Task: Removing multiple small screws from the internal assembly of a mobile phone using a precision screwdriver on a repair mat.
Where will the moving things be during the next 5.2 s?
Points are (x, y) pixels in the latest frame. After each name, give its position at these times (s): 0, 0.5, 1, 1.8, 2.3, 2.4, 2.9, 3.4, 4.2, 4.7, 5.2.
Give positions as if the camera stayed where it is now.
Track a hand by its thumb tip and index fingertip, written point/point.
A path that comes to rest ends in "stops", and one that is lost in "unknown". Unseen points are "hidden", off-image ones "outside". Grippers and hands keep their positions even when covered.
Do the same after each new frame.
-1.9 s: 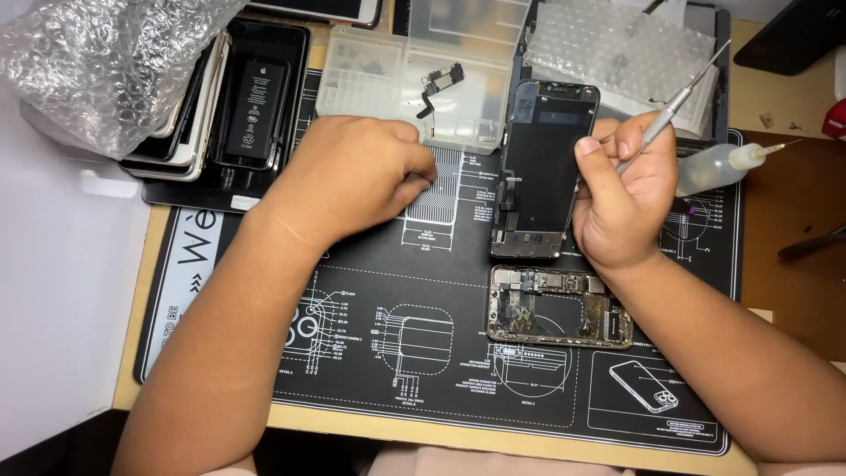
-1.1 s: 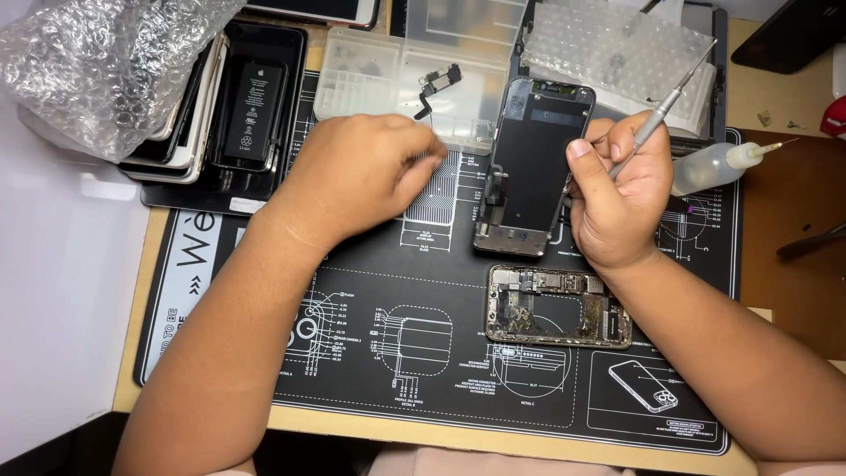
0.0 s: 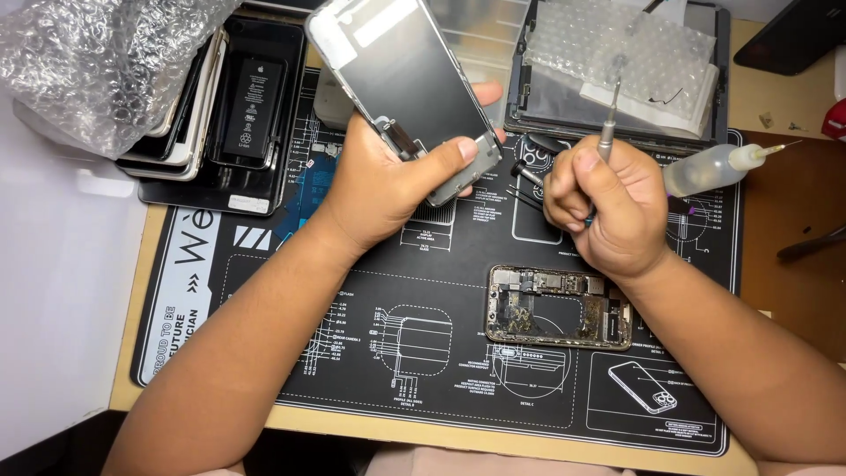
detached phone display panel: (403, 87) (420, 153) (458, 193) (464, 196) (452, 189) (453, 184) (448, 185) (398, 136) (429, 134) (430, 136) (441, 143)
silver screwdriver with blue cap: (607, 136) (579, 159) (566, 163) (557, 161) (556, 163) (556, 161) (558, 161) (598, 178) (532, 258) (518, 257) (516, 268)
left hand: (477, 141)/(493, 90) (495, 194)/(470, 101) (526, 257)/(497, 148) (530, 266)/(504, 154) (525, 266)/(497, 153) (525, 261)/(497, 149) (526, 255)/(490, 149) (488, 218)/(425, 91) (505, 232)/(460, 109) (498, 230)/(472, 113) (491, 244)/(486, 110)
right hand: (580, 155)/(562, 190) (525, 170)/(526, 146) (523, 168)/(524, 174) (529, 177)/(535, 174) (527, 178)/(534, 178) (530, 176)/(536, 176) (533, 175)/(537, 178) (544, 184)/(546, 180) (502, 238)/(501, 236) (495, 255)/(495, 241) (493, 270)/(490, 252)

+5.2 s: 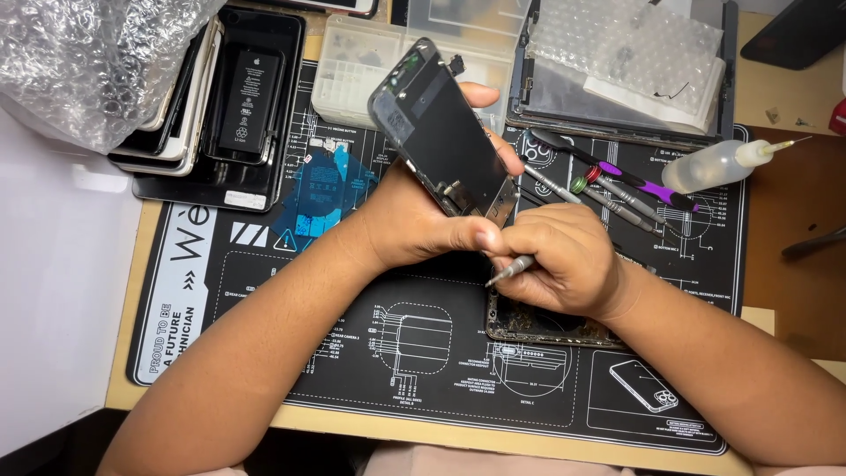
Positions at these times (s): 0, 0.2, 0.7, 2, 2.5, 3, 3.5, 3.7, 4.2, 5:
detached phone display panel: (443, 138) (455, 148) (458, 157) (469, 128) (386, 70) (338, 67) (349, 77) stops
silver screwdriver with blue cap: (518, 266) (502, 295) (506, 311) (504, 287) (536, 271) (532, 269) (529, 207) (529, 197) (470, 181) (455, 186)
left hand: (494, 242)/(489, 103) (444, 188)/(513, 106) (429, 154)/(521, 128) (484, 153)/(483, 109) (398, 70)/(334, 5) (388, 105)/outside (385, 108)/(295, 2) (381, 108)/(305, 8) (380, 103)/(303, 5) (379, 100)/(300, 2)
right hand: (495, 267)/(492, 250) (482, 274)/(468, 259) (506, 254)/(468, 252) (505, 241)/(480, 235) (487, 232)/(489, 215) (497, 222)/(495, 211) (506, 201)/(506, 192) (534, 211)/(537, 185) (493, 197)/(472, 184) (477, 203)/(452, 186)

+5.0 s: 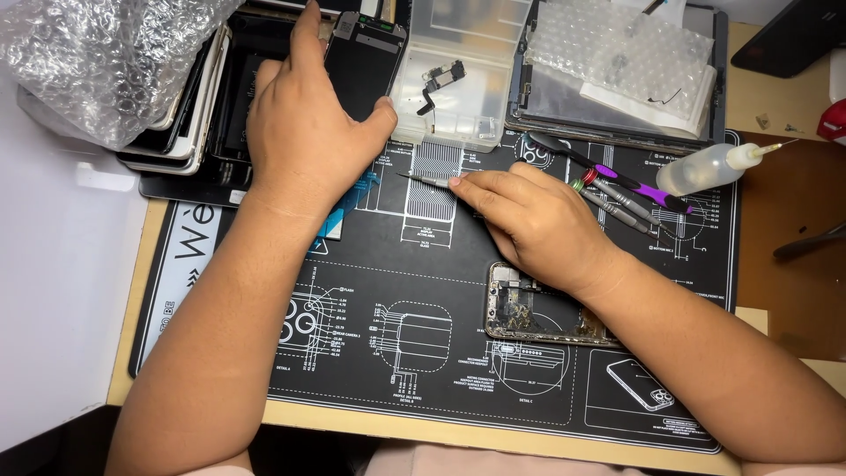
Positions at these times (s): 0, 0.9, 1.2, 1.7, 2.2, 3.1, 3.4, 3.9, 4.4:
silver screwdriver with blue cap: (456, 185) (479, 183) (486, 180) (490, 182) (476, 182) (494, 192) (490, 189) (494, 172) (496, 165)
left hand: (383, 102)/(308, 7) (384, 102)/(312, 11) (392, 99)/(334, 29) (384, 74)/(340, 24) (360, 173)/(371, 183) (375, 201)/(376, 202) (371, 198)/(371, 203) (383, 185)/(379, 189) (398, 161)/(378, 155)
right hand: (477, 202)/(453, 186) (516, 196)/(488, 183) (524, 189)/(497, 181) (524, 192)/(500, 182) (507, 196)/(480, 179) (522, 193)/(500, 194) (522, 189)/(495, 190) (524, 179)/(497, 173) (530, 175)/(504, 166)

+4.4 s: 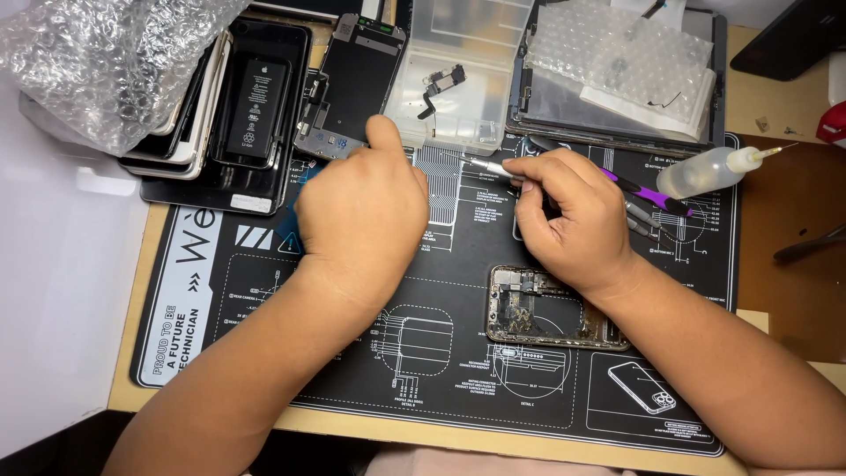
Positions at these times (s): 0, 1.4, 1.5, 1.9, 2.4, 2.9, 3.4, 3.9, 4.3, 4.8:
silver screwdriver with blue cap: (497, 168) (500, 169) (500, 169) (503, 170) (502, 171) (506, 165) (513, 156) (512, 150) stops
left hand: (399, 165)/(379, 159) (411, 169)/(405, 171) (411, 167)/(405, 172) (413, 122)/(421, 137) (414, 113)/(433, 122) (427, 104)/(433, 120) (447, 110)/(438, 111) (439, 114)/(453, 103) (441, 110)/(430, 136) (427, 107)/(431, 134)
right hand: (531, 178)/(505, 169) (535, 178)/(509, 171) (534, 177)/(507, 172) (538, 181)/(512, 167) (536, 182)/(507, 167) (542, 176)/(517, 165) (543, 169)/(521, 155) (542, 167)/(521, 146) (537, 164)/(515, 143) (538, 165)/(514, 146)

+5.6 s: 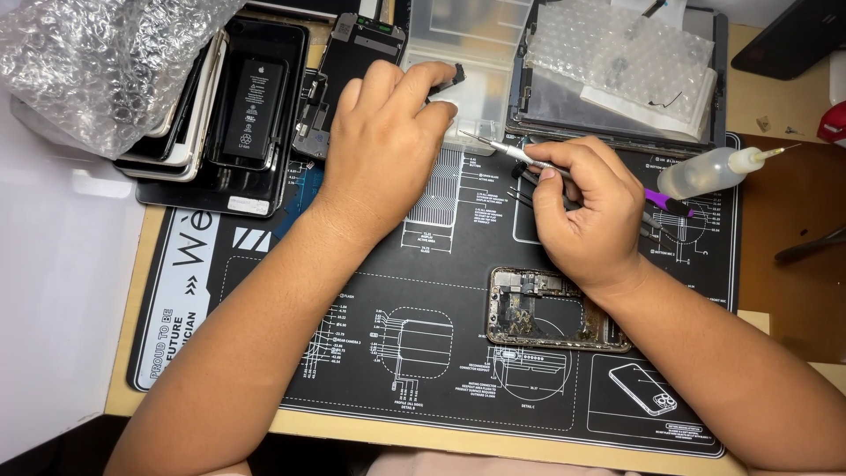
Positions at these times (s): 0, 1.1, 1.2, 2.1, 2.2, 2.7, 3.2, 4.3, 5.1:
silver screwdriver with blue cap: (521, 156) (488, 197) (487, 197) (518, 156) (518, 156) (517, 156) (524, 151) (544, 153) (672, 133)
left hand: (431, 113)/(434, 123) (447, 103)/(435, 106) (443, 100)/(434, 101) (417, 119)/(441, 111) (428, 127)/(439, 113) (452, 111)/(435, 129) (437, 113)/(433, 123) (469, 127)/(462, 129) (503, 180)/(491, 179)
right hand: (554, 168)/(532, 154) (523, 202)/(495, 195) (524, 202)/(496, 197) (541, 164)/(522, 155) (540, 164)/(521, 153) (540, 164)/(522, 153) (551, 159)/(532, 149) (554, 167)/(537, 155) (644, 132)/(627, 134)

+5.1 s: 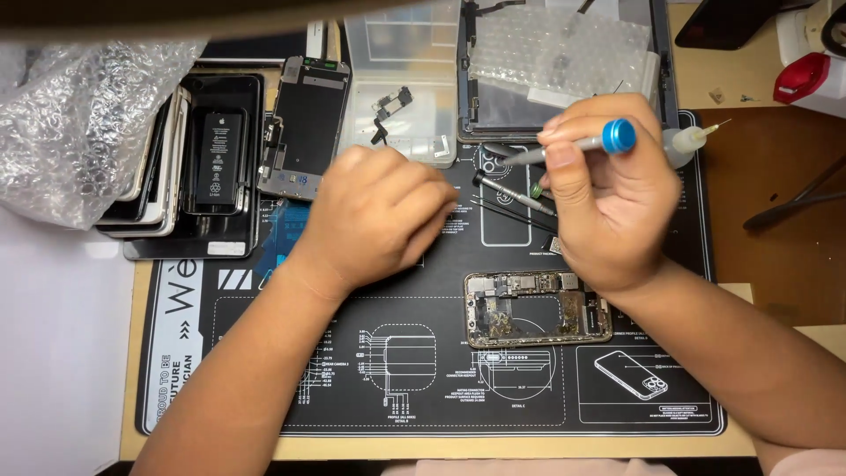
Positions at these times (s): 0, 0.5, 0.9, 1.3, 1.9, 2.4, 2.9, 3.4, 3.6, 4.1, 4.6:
silver screwdriver with blue cap: (562, 149) (533, 205) (511, 197) (511, 197) (511, 197) (511, 197) hidden hidden hidden hidden hidden
silver screwdriver with green cap: (547, 198) (547, 198) (547, 198) (547, 198) (545, 188) (562, 132) (522, 174) (489, 228) (489, 238) (481, 231) (472, 237)
open phone chassis with logic board: (537, 308) (537, 308) (537, 308) (537, 308) (537, 308) (522, 300) (495, 277) stops
left hand: (452, 198)/(442, 197) (457, 229)/(434, 242) (459, 230)/(434, 237) (459, 230)/(434, 237) (494, 362)/(467, 262) (469, 342)/(461, 263) (444, 323)/(432, 244) (430, 342)/(436, 244) (427, 332)/(437, 244) stops
right hand: (562, 141)/(551, 142) (600, 235)/(616, 233) (608, 236)/(609, 245) (580, 211)/(597, 221) (558, 184)/(574, 186) (569, 147)/(579, 134) (513, 193)/(553, 130) (484, 241)/(514, 205) (479, 248)/(516, 216) (474, 244)/(494, 208) (458, 249)/(488, 223)

